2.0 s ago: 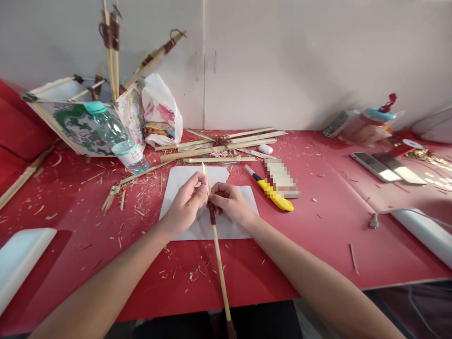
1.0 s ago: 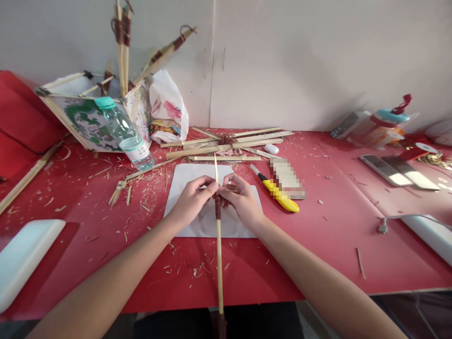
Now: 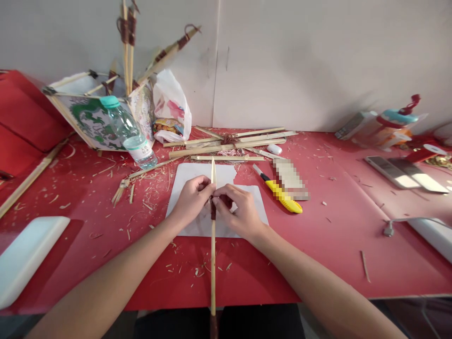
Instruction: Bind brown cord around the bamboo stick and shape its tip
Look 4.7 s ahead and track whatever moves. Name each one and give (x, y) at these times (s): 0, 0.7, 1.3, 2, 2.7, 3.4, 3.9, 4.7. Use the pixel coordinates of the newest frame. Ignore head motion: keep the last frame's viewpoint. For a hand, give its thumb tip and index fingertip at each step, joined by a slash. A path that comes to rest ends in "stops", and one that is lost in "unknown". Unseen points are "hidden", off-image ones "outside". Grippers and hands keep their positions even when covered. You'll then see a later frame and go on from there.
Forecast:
left hand: (217, 184)/(213, 191) (217, 185)/(212, 189) (215, 182)/(211, 184) (221, 181)/(222, 182) (219, 183)/(219, 186) (221, 187)/(216, 179) (220, 185)/(210, 177) (218, 184)/(216, 184)
right hand: (216, 201)/(214, 201) (220, 195)/(218, 200) (221, 193)/(214, 193) (222, 194)/(214, 201) (223, 187)/(219, 188) (225, 190)/(220, 186) (225, 194)/(218, 195) (215, 199)/(212, 197)

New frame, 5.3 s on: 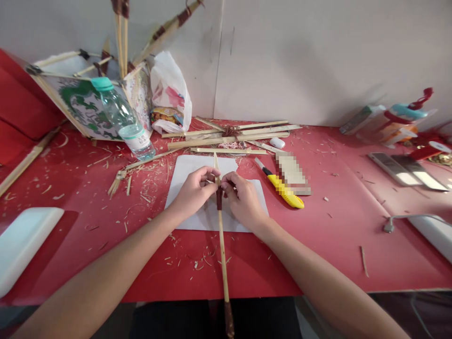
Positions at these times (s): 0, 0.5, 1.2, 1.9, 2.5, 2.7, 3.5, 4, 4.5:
bamboo stick with brown bindings: (222, 244) (224, 245) (226, 248) (225, 245) (225, 247) (227, 246) (250, 249) (249, 249) (249, 245)
brown cord: (219, 196) (220, 196) (223, 200) (220, 198) (221, 199) (221, 198) (226, 195) (224, 196) (221, 186)
left hand: (217, 186)/(221, 176) (220, 187)/(223, 178) (222, 189)/(227, 181) (220, 186)/(223, 177) (220, 186)/(224, 184) (218, 185)/(224, 183) (221, 186)/(223, 188) (218, 186)/(220, 186) (215, 180)/(218, 181)
right hand: (227, 184)/(223, 188) (227, 182)/(224, 182) (227, 187)/(222, 187) (227, 190)/(219, 190) (228, 189)/(222, 192) (228, 187)/(223, 191) (228, 181)/(225, 186) (225, 182)/(224, 185) (220, 190)/(226, 183)

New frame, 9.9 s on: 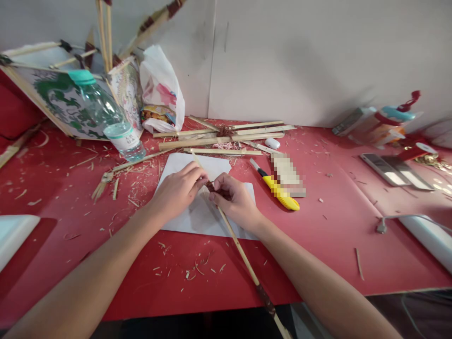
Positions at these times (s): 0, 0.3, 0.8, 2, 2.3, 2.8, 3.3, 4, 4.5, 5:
right hand: (212, 195)/(218, 192) (213, 195)/(218, 191) (212, 195)/(217, 190) (210, 194)/(217, 191) (211, 193)/(217, 190) (211, 194)/(215, 190) (212, 194)/(215, 189) (212, 193)/(217, 186) (213, 192)/(215, 179) (212, 195)/(212, 183)

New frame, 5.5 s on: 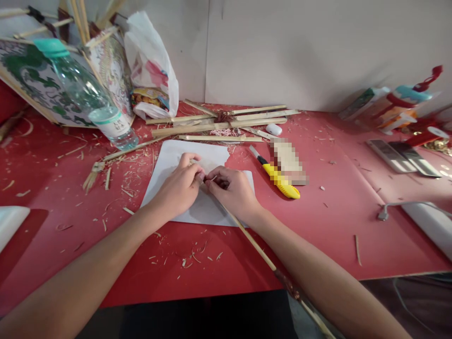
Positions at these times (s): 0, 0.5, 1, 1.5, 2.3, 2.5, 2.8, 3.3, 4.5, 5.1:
bamboo stick with brown bindings: (253, 242) (247, 244) (237, 239) (239, 239) (243, 242) (248, 241) stops
brown cord: (207, 182) (208, 189) (208, 192) (208, 191) stops

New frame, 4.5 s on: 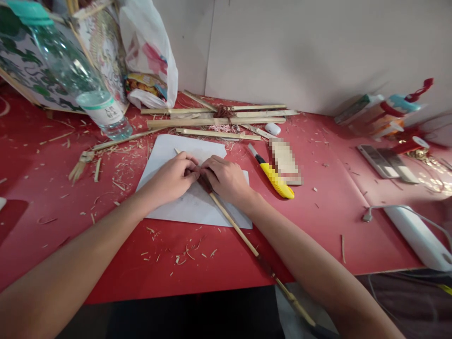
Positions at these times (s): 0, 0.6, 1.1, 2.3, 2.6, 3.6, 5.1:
bamboo stick with brown bindings: (245, 239) (244, 238) (231, 242) (250, 235) (251, 235) (252, 236) (255, 231)
brown cord: (205, 185) (204, 184) (202, 187) (207, 183) (208, 184) (208, 183) (214, 181)
left hand: (198, 171)/(198, 178) (197, 170)/(198, 176) (199, 170)/(199, 178) (197, 174)/(199, 176) (199, 175)/(200, 177) (198, 172)/(200, 176) (195, 169)/(209, 170)
right hand: (206, 168)/(202, 171) (205, 172)/(202, 175) (207, 176)/(204, 178) (210, 174)/(207, 176) (209, 174)/(206, 176) (211, 176)/(209, 177) (221, 163)/(224, 165)

